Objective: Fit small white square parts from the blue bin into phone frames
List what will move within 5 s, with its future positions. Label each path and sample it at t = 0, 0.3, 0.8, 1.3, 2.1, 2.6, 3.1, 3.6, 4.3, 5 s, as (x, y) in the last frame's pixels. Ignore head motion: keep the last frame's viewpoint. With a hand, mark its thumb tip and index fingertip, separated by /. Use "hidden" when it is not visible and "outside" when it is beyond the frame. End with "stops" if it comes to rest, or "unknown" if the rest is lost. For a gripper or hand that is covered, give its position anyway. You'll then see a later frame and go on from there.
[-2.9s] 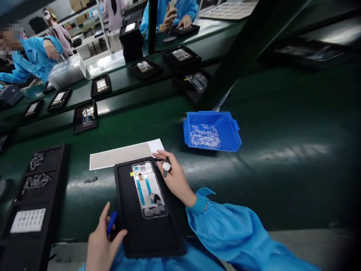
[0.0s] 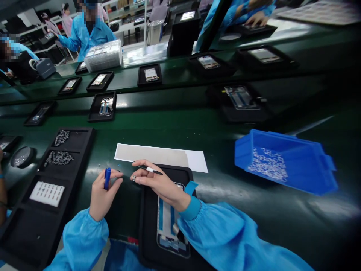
blue pen-shaped tool with cream tip: (107, 178) (113, 174) (116, 172) (117, 169) hidden hidden (51, 212) (61, 200) (63, 199) (52, 219)
black tweezers with white band: (149, 170) (149, 170) (148, 171) (148, 172) (144, 169) (145, 160) (96, 182) (91, 191) (94, 191) (100, 193)
small dark part with white square backing: (133, 178) (134, 178) (134, 180) (133, 181) (131, 177) (131, 167) (83, 194) (80, 202) (83, 202) (91, 204)
left hand: (119, 177)/(121, 176) (126, 175)/(128, 175) (130, 175)/(132, 174) (130, 173)/(130, 180) unknown
right hand: (135, 179)/(133, 166) (135, 179)/(132, 167) (135, 181)/(131, 169) (135, 183)/(130, 170) (132, 177)/(128, 167) (132, 166)/(130, 157) (76, 199)/(85, 179) (73, 209)/(82, 192) (76, 209)/(86, 191) (83, 210)/(92, 192)

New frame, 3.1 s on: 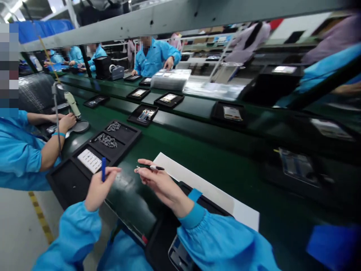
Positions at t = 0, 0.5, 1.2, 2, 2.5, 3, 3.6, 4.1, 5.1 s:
blue pen-shaped tool with cream tip: (104, 169) (114, 165) (115, 166) (94, 176) (68, 166) (97, 179) (192, 192) (198, 198) (190, 195)
black tweezers with white band: (151, 167) (140, 172) (141, 173) (142, 179) (176, 189) (217, 221) (272, 242) (269, 243) (271, 259)
small dark part with white square backing: (136, 170) (127, 175) (128, 177) (131, 183) (164, 194) (203, 222) (232, 223) (236, 227) (236, 236)
left hand: (116, 170)/(117, 171) (129, 170)/(127, 175) (131, 170)/(127, 175) (102, 160)/(101, 166) (72, 167)/(70, 171) (104, 175)/(106, 182) (216, 203)/(203, 197) (220, 213)/(209, 204) (209, 209)/(182, 189)
right hand: (137, 169)/(137, 161) (126, 176)/(128, 169) (127, 178)/(129, 171) (130, 181)/(131, 175) (163, 191)/(160, 183) (201, 217)/(195, 206) (247, 230)/(237, 215) (244, 227)/(235, 214) (234, 236)/(245, 226)

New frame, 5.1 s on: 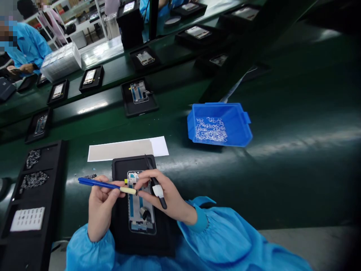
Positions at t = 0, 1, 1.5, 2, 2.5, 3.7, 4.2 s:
blue pen-shaped tool with cream tip: (106, 185) (108, 186) (102, 181) (117, 178) (121, 173) (128, 173) (125, 171)
black tweezers with white band: (157, 187) (157, 190) (226, 147) (154, 168) (151, 169) stops
left hand: (117, 187)/(104, 181) (120, 184)/(106, 182) (115, 179)/(104, 178) (131, 176)/(125, 172) (134, 173)/(132, 167) (139, 172)/(139, 168) (137, 173)/(136, 167)
right hand: (138, 191)/(138, 178) (142, 188)/(140, 176) (207, 141)/(213, 130) (154, 167)/(143, 163) (149, 168)/(140, 162) (151, 169)/(141, 163) (152, 170)/(141, 162)

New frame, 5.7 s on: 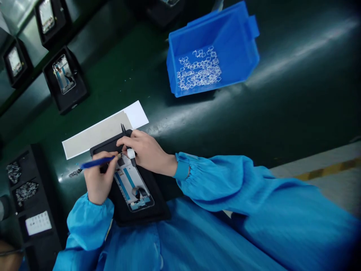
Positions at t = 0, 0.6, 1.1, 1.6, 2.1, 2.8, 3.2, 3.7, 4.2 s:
blue pen-shaped tool with cream tip: (100, 161) (124, 170) (126, 171) (125, 176) (125, 173) (118, 184) (121, 183) stops
black tweezers with white band: (129, 147) (136, 143) (140, 141) (141, 139) (140, 138) (122, 164) (125, 158) stops
left hand: (113, 158)/(108, 156) (112, 168)/(118, 158) (112, 168)/(118, 158) (110, 170)/(119, 158) (112, 168)/(119, 158) (111, 172)/(113, 167) stops
right hand: (132, 149)/(118, 148) (125, 143)/(114, 139) (125, 141)/(122, 139) (126, 142)/(123, 142) (125, 141)/(123, 143) (117, 161)/(114, 162) (120, 158)/(115, 161) (116, 160)/(112, 160) (117, 158)/(115, 157)

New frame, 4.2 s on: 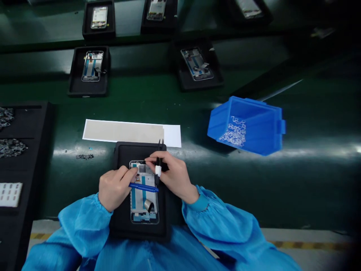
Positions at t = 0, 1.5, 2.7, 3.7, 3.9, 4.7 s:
blue pen-shaped tool with cream tip: (141, 187) hidden (121, 166) (114, 250) (122, 237) (117, 149)
black tweezers with white band: (159, 164) (255, 153) (191, 182) (189, 171) (185, 172) (170, 144)
black tray with phone frame: (90, 71) hidden (150, 190) stops
small dark part with white square backing: hidden (222, 136) (153, 167) (165, 178) (164, 178) hidden
right hand: (149, 161)/(149, 159) (240, 136)/(242, 133) (170, 175)/(175, 165) (175, 181)/(165, 162) (172, 181)/(163, 163) (164, 145)/(160, 140)

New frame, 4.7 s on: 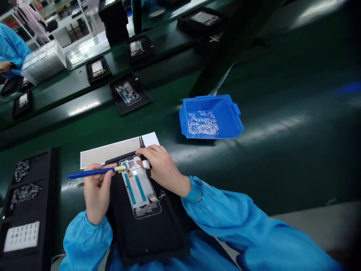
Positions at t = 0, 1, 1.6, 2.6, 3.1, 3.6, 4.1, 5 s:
blue pen-shaped tool with cream tip: (97, 172) (113, 169) (117, 170) (114, 171) (117, 170) (126, 176) (105, 168) (115, 162)
black tweezers with white band: (144, 156) (147, 165) stops
left hand: (112, 169)/(101, 168) (127, 173)/(120, 165) (131, 173)/(127, 166) (129, 174)/(125, 167) (131, 174)/(128, 166) (136, 174)/(135, 168) (122, 169)/(110, 167) (129, 167)/(120, 163)
right hand: (141, 158)/(136, 155) (146, 165)/(138, 165) (147, 164)/(139, 164) (152, 163)/(139, 162) (151, 163)/(139, 162) (150, 163)/(139, 163) (148, 167)/(139, 165) (149, 166)/(139, 166)

